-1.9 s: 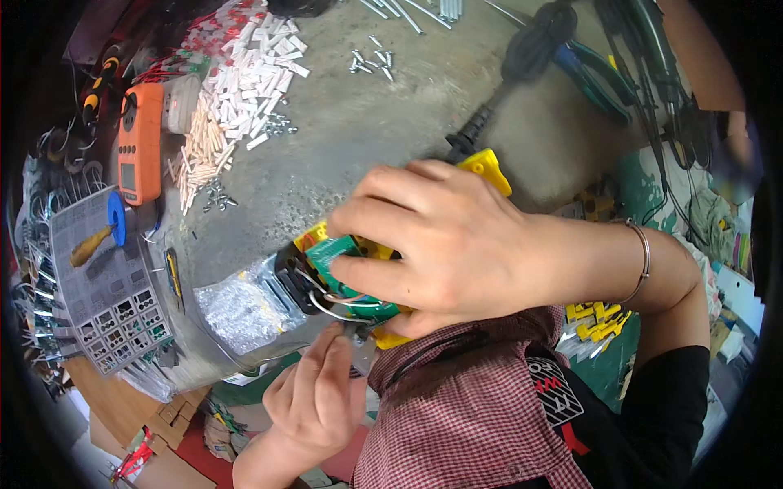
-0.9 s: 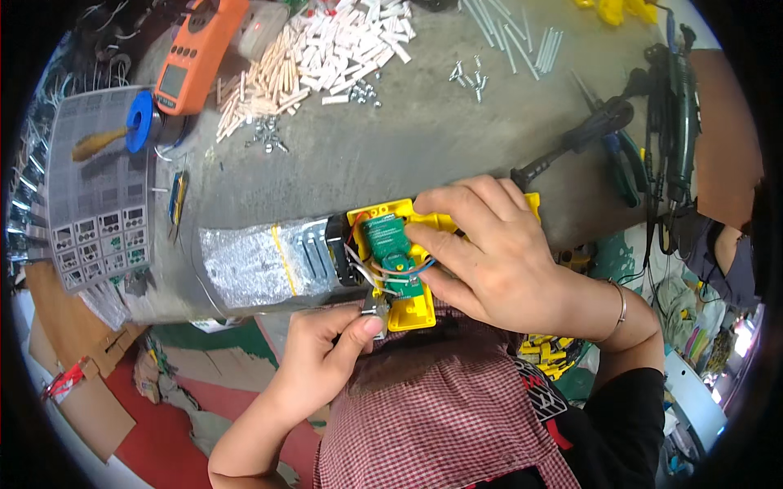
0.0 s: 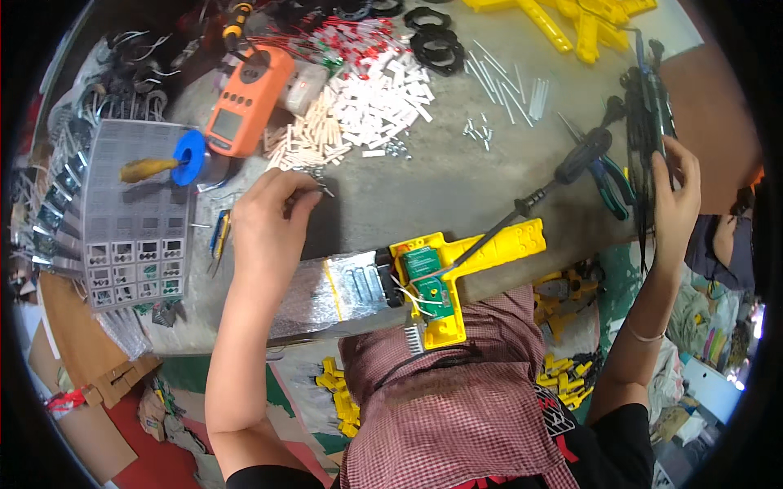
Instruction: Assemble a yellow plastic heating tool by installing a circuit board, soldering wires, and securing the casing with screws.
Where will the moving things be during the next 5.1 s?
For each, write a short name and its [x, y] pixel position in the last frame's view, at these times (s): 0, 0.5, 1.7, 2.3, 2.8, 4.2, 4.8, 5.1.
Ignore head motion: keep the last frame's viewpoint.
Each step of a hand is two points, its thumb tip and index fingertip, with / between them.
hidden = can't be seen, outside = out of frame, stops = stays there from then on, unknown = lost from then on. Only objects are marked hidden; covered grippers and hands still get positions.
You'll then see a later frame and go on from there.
yellow heating tool with metal plate: [406, 275] [406, 275] [406, 275] [406, 275] [406, 275] [416, 300] stops
dark green electric screwdriver: [656, 112] [662, 123] [640, 361] [668, 336] [657, 321] [575, 396] [571, 397] [603, 298]
small silver screw: hidden hidden [384, 309] [396, 311] [448, 332] hidden hidden hidden
left hand: [311, 197]/[305, 188] [290, 221]/[291, 218] [371, 313]/[372, 297] [388, 316]/[382, 302] [354, 274]/[336, 211] [402, 279]/[443, 220] [411, 279]/[459, 225] [406, 281]/[442, 225]
right hand: [659, 153]/[666, 137] [658, 153]/[672, 120] unknown

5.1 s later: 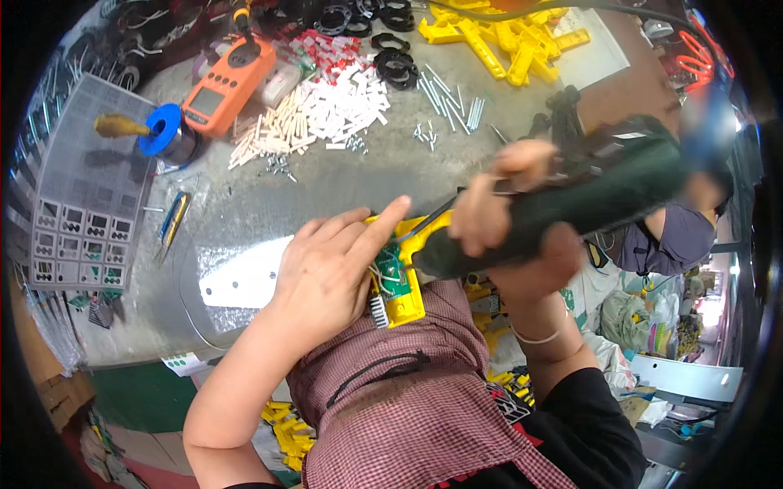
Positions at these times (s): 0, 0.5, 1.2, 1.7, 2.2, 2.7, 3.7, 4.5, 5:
yellow heating tool with metal plate: [382, 260] [374, 251] [348, 259] [285, 271] [280, 272] [283, 270] [277, 275] stops
dark green electric screwdriver: [557, 208] [583, 158] hidden hidden hidden hidden [576, 139] stops
black bundled power cord: [517, 156] [517, 156] [539, 107] [370, 38] [323, 39] [338, 49] [289, 24] stops
grey sheet of panel labels: [94, 189] [94, 189] [94, 189] [94, 189] [94, 189] [94, 189] [114, 198] [124, 209] [89, 196]
grey display label sticker: hidden hidden hidden hidden hidden hidden hidden [94, 155] [132, 228]
left hand: [367, 258]/[403, 199] [310, 313]/[294, 229] [276, 311]/[269, 288] [230, 283]/[229, 289] [238, 293]/[223, 270] [241, 292]/[226, 268] [65, 199]/[67, 186] [79, 199]/[76, 184] [121, 257]/[85, 246]
right hand: [579, 235]/[491, 144] [589, 155]/[607, 131] [579, 57]/[573, 56] [265, 8]/outside [232, 41]/[229, 31] [270, 36]/[271, 24] [74, 180]/[93, 165] [100, 152]/[113, 143] [137, 201]/[155, 213]

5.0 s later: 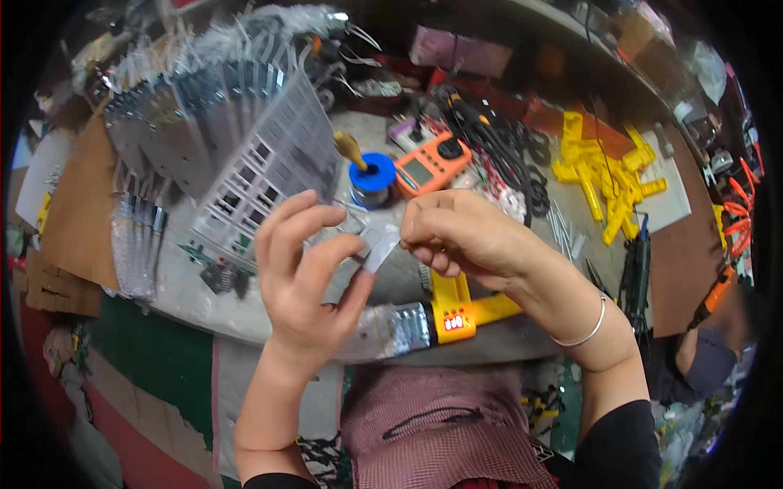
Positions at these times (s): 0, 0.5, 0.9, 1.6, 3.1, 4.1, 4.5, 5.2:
yellow heating tool with metal plate: [445, 320] [445, 320] [442, 316] [441, 317] [440, 319] [425, 327] [425, 327] [452, 314]
grey display label sticker: [380, 242] [463, 300] [455, 319] [454, 321] [450, 320] [437, 326] [437, 326] [452, 319]
white sheet of green dot stickers: [288, 361] [288, 361] [288, 361] [288, 361] [288, 361] [298, 376] [304, 374] [281, 362]
left hand: [345, 255]/[339, 231] [417, 312]/[406, 285] [401, 338]/[407, 323] [413, 351]/[427, 335] [394, 371]/[419, 350] [302, 370]/[300, 354] [307, 371]/[303, 355] [428, 352]/[433, 313]
right hand: [401, 227]/[408, 243] [481, 300]/[482, 311] [471, 314]/[477, 327] [472, 320]/[478, 325] [461, 312]/[474, 301] [310, 361]/[302, 350] [313, 353]/[310, 344] [472, 300]/[469, 296]

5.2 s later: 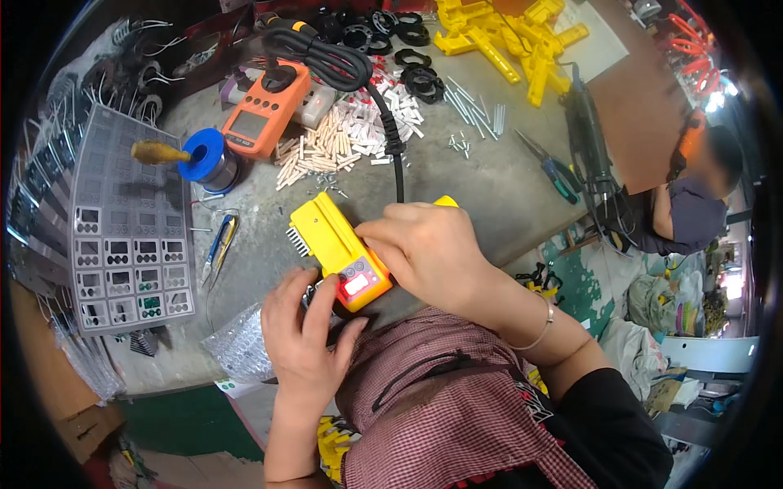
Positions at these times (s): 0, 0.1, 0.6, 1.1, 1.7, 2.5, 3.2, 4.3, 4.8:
yellow heating tool with metal plate: [347, 279] [348, 278] [345, 278] [351, 282] [372, 262] [386, 265] [380, 260] [396, 255] [387, 254]
black bundled power cord: [324, 59] [324, 59] [324, 59] [461, 121] [539, 175] [537, 166] [537, 166] [546, 173] [538, 171]
teal-handled pliers: [558, 174] [558, 174] [558, 174] [558, 174] [558, 174] [574, 193] [578, 199] stops
left hand: [357, 319]/[334, 281] [355, 317]/[339, 279] [347, 322]/[348, 280] [317, 334]/[288, 282] [319, 299]/[327, 277] [397, 332]/[406, 303] [415, 331]/[410, 302] [393, 313]/[420, 254] [398, 310]/[413, 260]
right hand: [378, 242]/[373, 237] [392, 250]/[382, 240] [444, 185]/[433, 174] [288, 71]/[269, 47] [548, 140]/[555, 123] [569, 192]/[570, 157] [406, 285]/[392, 277] [501, 234]/[495, 220] [494, 223]/[489, 204]

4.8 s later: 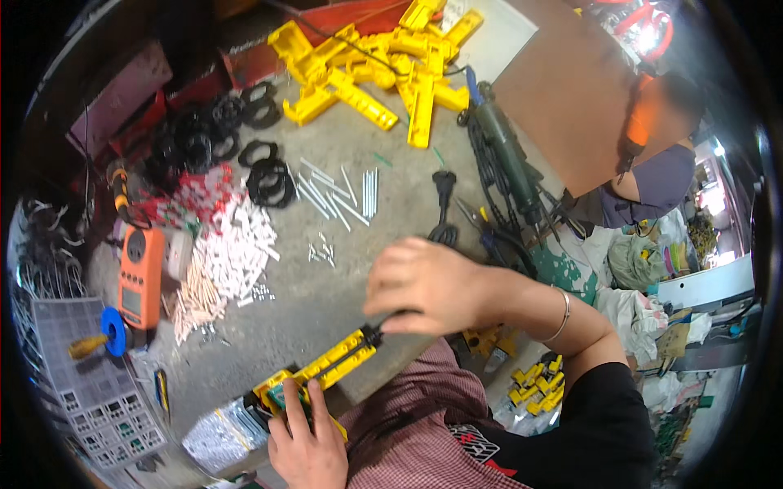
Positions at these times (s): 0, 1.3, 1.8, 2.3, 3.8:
yellow heating tool with metal plate: [274, 397] [273, 402] [265, 405] [260, 420] [265, 424]
yellow plastic casing cover: hidden [438, 346] [329, 395] [311, 403] [305, 401]
left hand: [317, 421]/[312, 383] [329, 408]/[318, 372] [341, 423]/[322, 390] [330, 448]/[304, 426] [277, 395]/[259, 373]
right hand: [390, 326]/[380, 307] [363, 334]/[368, 314] [342, 369]/[324, 341] [349, 381]/[309, 365] [329, 329]/[351, 318]

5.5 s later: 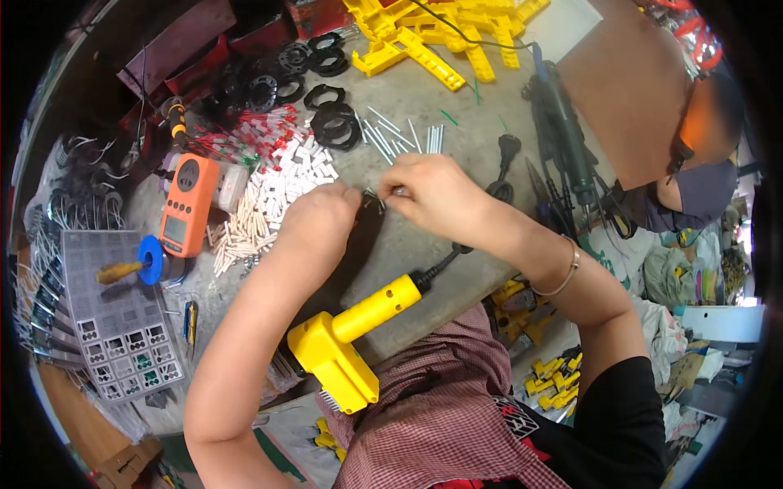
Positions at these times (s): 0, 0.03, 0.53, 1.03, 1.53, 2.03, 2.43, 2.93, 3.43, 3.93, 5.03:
yellow plastic casing cover: [336, 348] [336, 348] [336, 348] [336, 348] [336, 348] [336, 348] [336, 348] [324, 336] [329, 346] [329, 347] [338, 348]
silver casing screw: hidden hidden hidden [403, 281] [399, 294] [395, 308] stops
left hand: [340, 220]/[345, 208] [339, 220]/[345, 209] [297, 335]/[298, 325] [293, 331]/[299, 322] [312, 260]/[316, 246] [369, 177]/[365, 168] [323, 326]/[325, 314] [349, 414]/[342, 412] [345, 413]/[338, 405] [327, 398]/[327, 388] [298, 370]/[302, 354]
right hand: [394, 201]/[388, 192] [388, 201]/[383, 194] [399, 260]/[396, 249] [395, 297]/[390, 287] [408, 317]/[395, 305] [449, 285]/[437, 273] [392, 413]/[370, 403] [377, 405]/[356, 392] [558, 247]/[544, 263] [404, 137]/[418, 125] [322, 160]/[330, 171]

